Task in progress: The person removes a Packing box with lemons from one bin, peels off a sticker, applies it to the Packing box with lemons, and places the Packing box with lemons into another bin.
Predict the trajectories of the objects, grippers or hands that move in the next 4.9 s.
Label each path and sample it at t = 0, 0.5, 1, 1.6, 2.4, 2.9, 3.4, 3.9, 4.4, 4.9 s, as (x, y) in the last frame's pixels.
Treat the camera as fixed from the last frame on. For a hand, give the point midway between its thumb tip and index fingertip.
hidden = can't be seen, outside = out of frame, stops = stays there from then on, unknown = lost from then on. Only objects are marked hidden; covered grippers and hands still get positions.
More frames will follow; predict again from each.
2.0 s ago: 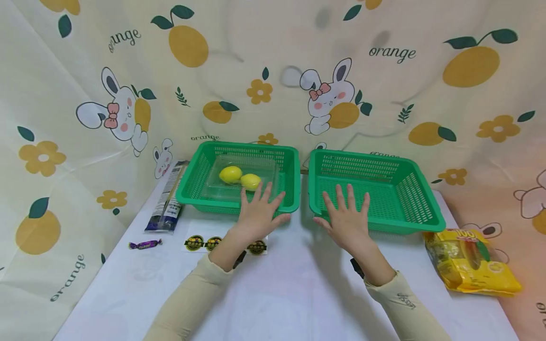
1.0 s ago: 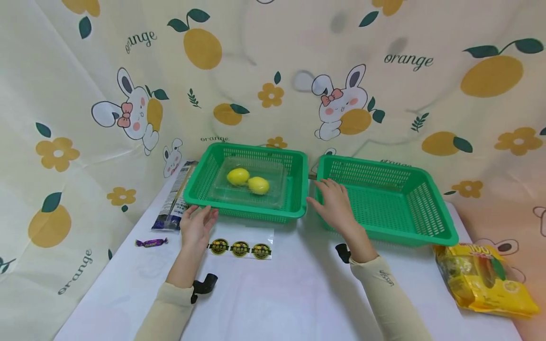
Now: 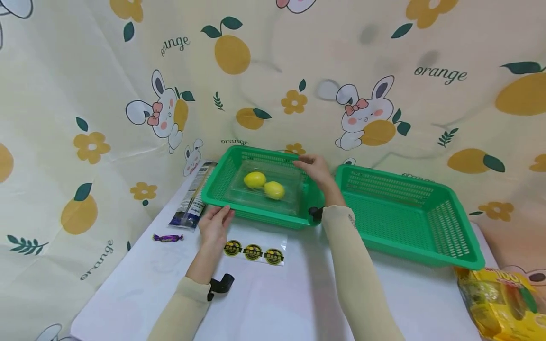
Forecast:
clear plastic box with lemons: (264, 187) (264, 187) (265, 187) (263, 187) (261, 186) (272, 174) (295, 185) (313, 221) (326, 266) (328, 297)
right hand: (300, 160) (297, 159) (297, 166) (293, 172) (292, 175) (308, 160) (334, 166) (353, 197) (366, 237) (368, 269)

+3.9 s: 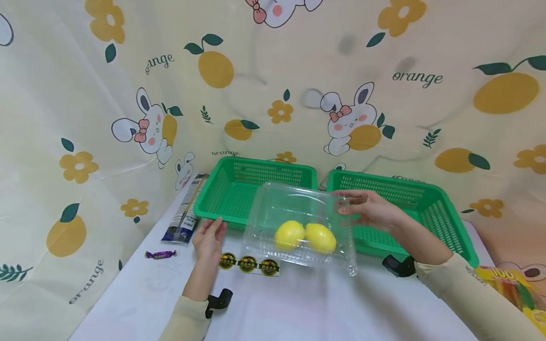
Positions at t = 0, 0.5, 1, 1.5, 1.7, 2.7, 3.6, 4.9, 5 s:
clear plastic box with lemons: (302, 228) (317, 273) (321, 305) (322, 311) (322, 310) (322, 309) (316, 312) stops
white sticker sheet: (241, 257) (241, 257) (241, 257) (241, 257) (241, 257) (241, 257) (238, 254) (224, 232) (240, 228)
round black and gold sticker: hidden hidden hidden hidden hidden hidden (208, 257) (189, 234) (205, 231)
left hand: (223, 219) (224, 220) (224, 219) (224, 219) (224, 220) (224, 220) (208, 242) (196, 236) (208, 234)
right hand: (341, 202) (355, 241) (360, 273) (359, 283) (360, 285) (361, 282) (360, 266) (358, 260) (354, 259)

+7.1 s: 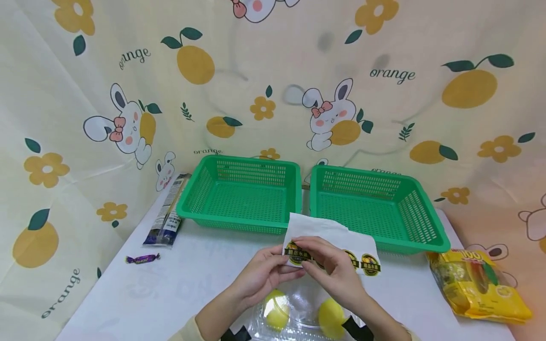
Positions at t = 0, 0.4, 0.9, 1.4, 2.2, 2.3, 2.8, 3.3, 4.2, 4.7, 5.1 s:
white sticker sheet: (330, 242) (311, 239) (303, 246) (305, 245) (293, 247) (292, 247) (297, 245) (301, 250) (269, 243) (215, 242) (218, 249)
round black and gold sticker: (297, 252) (300, 252) (303, 256) (302, 256) (300, 256) (300, 256) (302, 255) (304, 252) (319, 246) (324, 247) (330, 249)
left hand: (301, 252) (300, 251) (303, 258) (306, 261) (305, 263) (305, 263) (302, 263) (303, 266) (237, 254) (176, 256) (186, 261)
right hand: (305, 252) (300, 255) (302, 258) (304, 260) (307, 264) (308, 264) (310, 267) (317, 259) (337, 244) (343, 245) (348, 247)

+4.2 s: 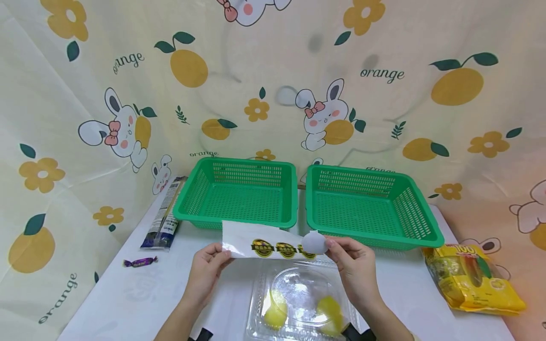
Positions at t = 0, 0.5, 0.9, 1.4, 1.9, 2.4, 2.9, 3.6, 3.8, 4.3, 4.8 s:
white sticker sheet: (264, 242) (212, 243) (216, 250) (222, 249) (226, 250) (223, 253) (219, 256) stops
round black and gold sticker: (314, 243) (319, 245) (324, 246) (334, 249) (337, 252) (338, 253) (335, 258) (326, 262) (325, 262) (323, 270) (323, 270)
left hand: (234, 253) (173, 258) (183, 263) (188, 258) (222, 261) (228, 264) (331, 265) (331, 261) (330, 262) (319, 271) (318, 275)
right hand: (331, 241) (337, 242) (342, 244) (353, 248) (357, 251) (357, 254) (354, 260) (340, 274) stops

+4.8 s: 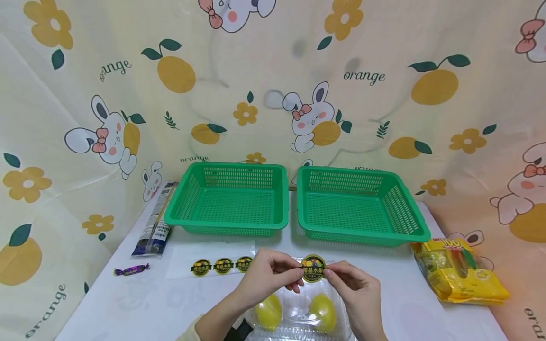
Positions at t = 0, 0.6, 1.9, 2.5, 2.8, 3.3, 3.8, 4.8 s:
round black and gold sticker: (313, 268) (302, 276) (300, 291) (299, 291) stops
left hand: (309, 273) (298, 276) (293, 293) stops
right hand: (330, 268) (320, 276) (315, 291) (315, 291) (315, 290) (315, 285) (315, 287) (317, 270)

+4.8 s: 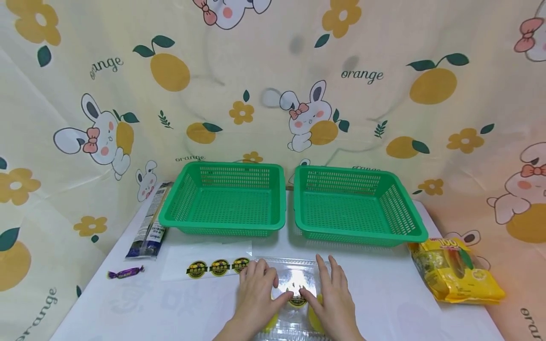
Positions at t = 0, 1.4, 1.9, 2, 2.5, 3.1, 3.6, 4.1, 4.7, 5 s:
left hand: (290, 292) (284, 284) (288, 288) (287, 287) (280, 280) (287, 282) (287, 281) (271, 273) (261, 279) (261, 281)
right hand: (314, 272) (317, 271) (314, 273) (316, 272) (325, 267) (313, 276) (311, 277) (317, 276) (332, 272) (358, 248)

